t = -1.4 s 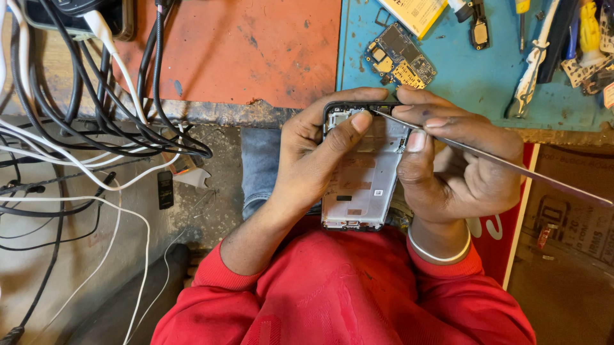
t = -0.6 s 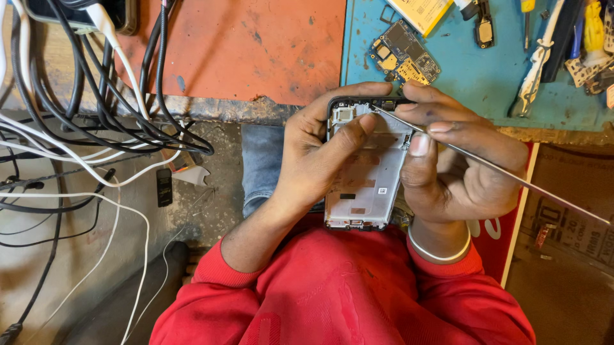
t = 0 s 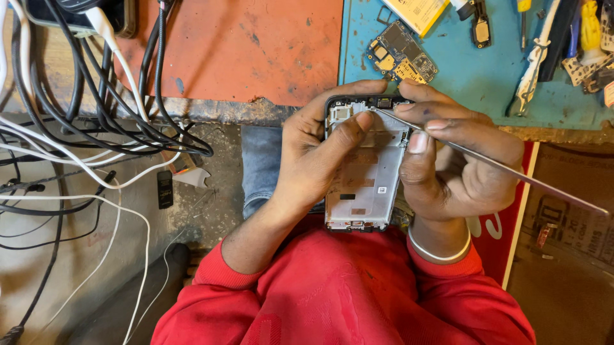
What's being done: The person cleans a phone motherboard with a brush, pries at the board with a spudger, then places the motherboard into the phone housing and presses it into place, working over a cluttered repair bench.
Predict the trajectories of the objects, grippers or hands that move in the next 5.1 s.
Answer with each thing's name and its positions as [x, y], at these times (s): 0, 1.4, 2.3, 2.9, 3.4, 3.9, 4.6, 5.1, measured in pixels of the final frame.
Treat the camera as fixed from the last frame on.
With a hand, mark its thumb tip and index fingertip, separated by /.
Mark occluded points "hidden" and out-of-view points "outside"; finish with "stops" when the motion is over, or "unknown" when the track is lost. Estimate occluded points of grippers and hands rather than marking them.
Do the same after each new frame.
phone housing frame: [364, 165] [308, 103] [303, 104] [305, 110] [304, 114] [332, 101] [330, 114] [315, 107]
long thin metal spudger: [491, 161] [458, 105] [435, 96] [512, 106] [508, 47] [516, 93] [438, 114] [441, 87]
left hand: [363, 120]/[373, 93] [203, 30]/[275, 4] [216, 28]/[270, 8] [214, 40]/[269, 21] [217, 45]/[272, 25] [249, 27]/[301, 2] [258, 39]/[313, 17] [207, 55]/outside
right hand: [422, 131]/[451, 124] [397, 83]/[421, 73] [381, 83]/[398, 68] [468, 103]/[469, 82] [458, 90]/[444, 62] [459, 91]/[462, 71] [410, 110]/[428, 95] [396, 84]/[410, 70]

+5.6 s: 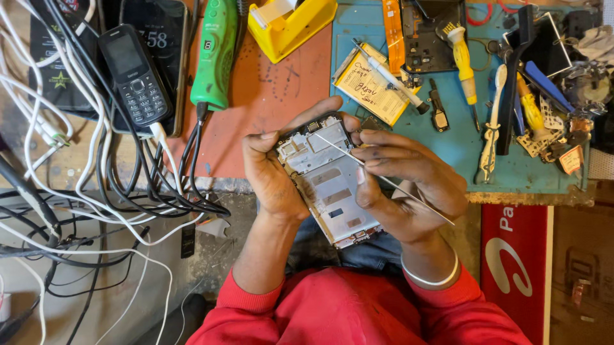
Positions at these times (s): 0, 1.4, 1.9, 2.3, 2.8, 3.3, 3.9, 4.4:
phone housing frame: [333, 180] [323, 170] [325, 170] [331, 172] [332, 172] [331, 174] [337, 175] [339, 179]
long thin metal spudger: [384, 179] [479, 118] stops
blue phone motherboard: [369, 126] [378, 142] [388, 145] [366, 139] [318, 133] [316, 138] [323, 136] [328, 141]
left hand: [265, 131]/[336, 100] [253, 117]/[304, 97] [254, 118]/[306, 95] [267, 118]/[317, 95] [271, 119]/[321, 102] [272, 120]/[326, 104] [308, 143]/[340, 97] [309, 151]/[344, 106]
right hand: [360, 167]/[376, 160] [390, 168]/[408, 139] [407, 158]/[420, 148] [393, 150]/[427, 128] [343, 147]/[366, 120] [332, 166]/[359, 122] [333, 164]/[363, 116] [360, 141]/[364, 116]

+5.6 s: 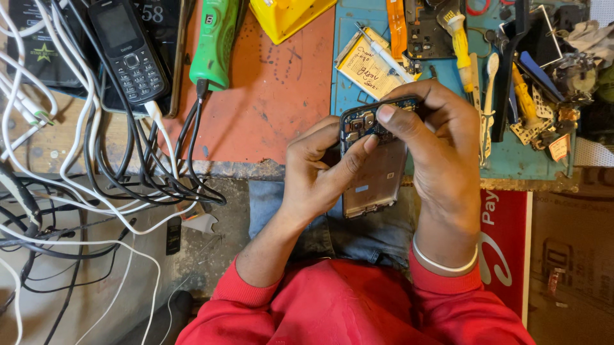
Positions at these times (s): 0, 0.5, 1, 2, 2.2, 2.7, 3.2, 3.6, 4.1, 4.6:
phone housing frame: [374, 163] [355, 166] [347, 159] [349, 166] [348, 166] [342, 166] [340, 169] [343, 171] [345, 174] [347, 175]
blue phone motherboard: [376, 125] [359, 119] [344, 110] [344, 115] [343, 116] [343, 123] [339, 129] [342, 129] [343, 134] [345, 135]
left hand: [368, 145]/[370, 134] [355, 136]/[354, 130] [344, 141]/[338, 97] [349, 146]/[343, 99] [346, 151]/[341, 102] [334, 148]/[312, 93] [328, 145]/[316, 113] [329, 149]/[318, 115] [307, 135]/[314, 124] [313, 148]/[315, 120]
right hand: [388, 111]/[387, 100] [377, 137]/[373, 121] [358, 129]/[357, 113] [358, 134]/[356, 120] [357, 135]/[354, 120] [359, 140]/[358, 127] [358, 145]/[355, 132] [365, 139]/[366, 141] stops

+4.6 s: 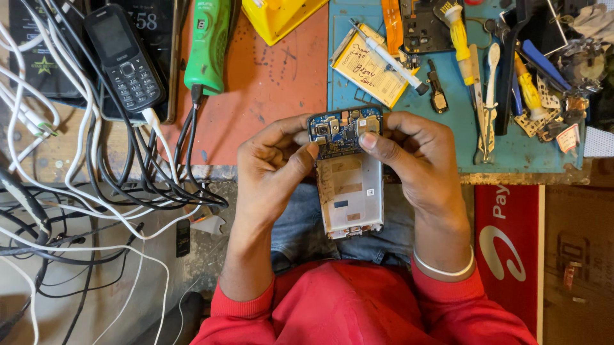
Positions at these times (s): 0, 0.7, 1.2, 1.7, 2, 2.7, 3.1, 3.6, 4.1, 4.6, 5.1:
phone housing frame: [348, 173] [347, 176] [334, 170] [337, 159] [340, 149] [328, 136] [317, 137] [364, 151] [365, 152] [364, 138] [354, 144]
blue phone motherboard: [345, 133] [341, 134] [321, 123] [322, 113] [318, 106] [290, 95] [290, 88] [349, 96] [356, 102] [347, 89] [334, 88]
left hand: [313, 148]/[315, 119] [329, 154]/[328, 137] [309, 141]/[306, 127] [311, 136]/[312, 118] [316, 135]/[301, 100] [291, 130]/[266, 91] [285, 116]/[281, 92] [345, 136]/[339, 96] [352, 139]/[345, 103] [352, 133]/[328, 89] [333, 124]/[331, 106]
right hand: [367, 139]/[367, 134] [364, 143]/[360, 136] [470, 94]/[488, 80] [428, 31]/[418, 14] [423, 32]/[426, 22] [451, 14]/[456, 9] [439, 16]/[439, 1] [357, 122]/[355, 98] [361, 122]/[363, 97] [355, 105]/[367, 92] [350, 112]/[363, 93]

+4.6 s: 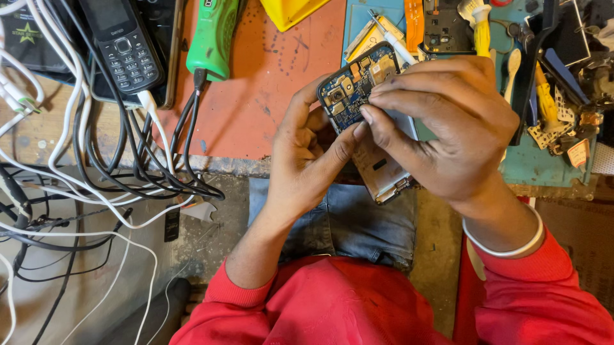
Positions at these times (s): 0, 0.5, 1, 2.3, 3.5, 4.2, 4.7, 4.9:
phone housing frame: [372, 139] [361, 144] [349, 155] [366, 145] [371, 158] [367, 162] [366, 158] [365, 157]
blue phone motherboard: [359, 86] [345, 83] [340, 87] [369, 95] [385, 109] [381, 110] [375, 114] [375, 114]
left hand: [358, 132]/[337, 84] [339, 121]/[338, 101] [326, 132]/[326, 117] [333, 123]/[331, 113] [346, 141]/[335, 107] [348, 133]/[338, 93] [338, 128]/[331, 94] [339, 129]/[332, 94]
right hand: [367, 104]/[381, 92] [361, 111]/[378, 92] [359, 138]/[363, 117] [393, 126]/[423, 81] [366, 132]/[384, 110] [362, 133]/[373, 114] [381, 134]/[437, 65] [379, 135]/[420, 67]

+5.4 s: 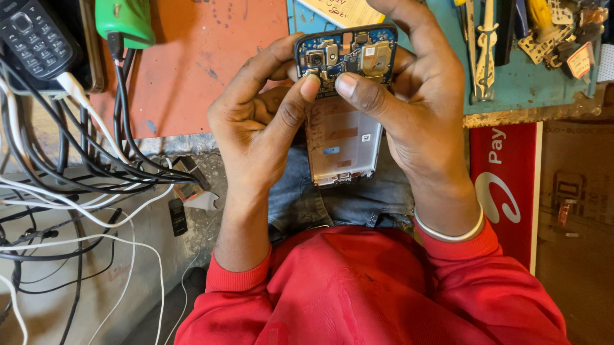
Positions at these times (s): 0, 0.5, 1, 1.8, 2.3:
left hand: [309, 89]/[294, 51] [316, 93]/[298, 54] [321, 95]/[302, 56] [313, 96]/[300, 63] [313, 97]/[299, 56]
right hand: [344, 85]/[372, 4] [337, 80]/[369, 8] [340, 80]/[368, 34] [331, 81]/[359, 36] [341, 81]/[365, 43]

